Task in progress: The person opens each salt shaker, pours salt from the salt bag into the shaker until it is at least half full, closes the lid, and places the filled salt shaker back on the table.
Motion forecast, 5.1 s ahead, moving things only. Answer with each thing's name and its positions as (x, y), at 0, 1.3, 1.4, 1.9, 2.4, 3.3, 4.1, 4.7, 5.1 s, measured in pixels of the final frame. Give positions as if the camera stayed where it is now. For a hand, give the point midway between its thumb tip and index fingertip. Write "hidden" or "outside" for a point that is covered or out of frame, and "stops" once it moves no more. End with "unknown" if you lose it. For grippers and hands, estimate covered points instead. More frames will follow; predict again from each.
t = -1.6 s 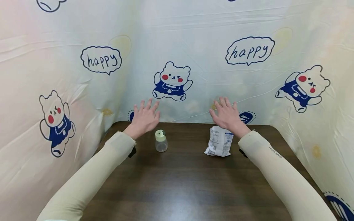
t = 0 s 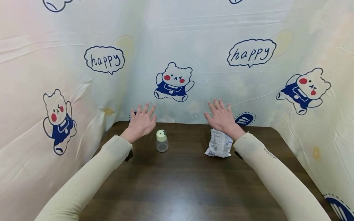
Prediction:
left hand: (150, 110) (146, 115) (145, 115) (143, 120) (142, 124) (144, 139) (154, 142) (158, 143) (158, 142)

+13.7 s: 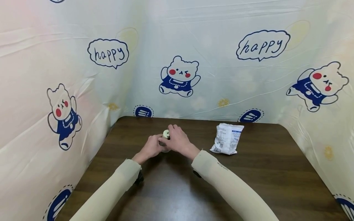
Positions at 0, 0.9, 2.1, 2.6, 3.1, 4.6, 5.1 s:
pale green shaker lid: (167, 134) (167, 134) (167, 134) (167, 135) (168, 135) (175, 141) (181, 145)
right hand: (159, 135) (158, 135) (158, 135) (159, 136) (160, 136) (167, 141) (173, 145)

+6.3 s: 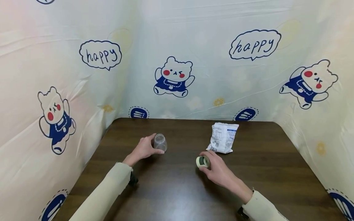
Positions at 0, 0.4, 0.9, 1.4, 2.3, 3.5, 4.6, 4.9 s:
pale green shaker lid: (202, 162) (206, 164) (207, 167) (210, 175) (212, 181) stops
left hand: (155, 143) (148, 153) (153, 157) (157, 159) (165, 162) (170, 161) (186, 146) (188, 143)
right hand: (194, 163) (198, 165) (200, 168) (201, 174) (203, 181) (200, 181) (219, 164) (223, 160)

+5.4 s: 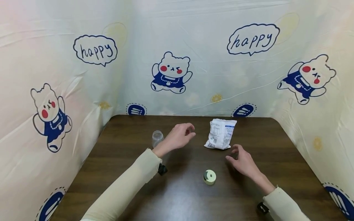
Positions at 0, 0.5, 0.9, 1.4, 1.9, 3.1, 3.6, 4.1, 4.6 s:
white and blue salt bag: (220, 134) (220, 134) (220, 134) (220, 134) (221, 134) (221, 139) (222, 141) (221, 130) (224, 125)
left hand: (191, 133) (197, 126) (201, 123) (209, 119) (214, 121) (216, 128) (218, 130) (216, 119) (219, 112)
right hand: (225, 152) (227, 148) (226, 147) (225, 146) (224, 145) (219, 151) (220, 148) (220, 140) (207, 140)

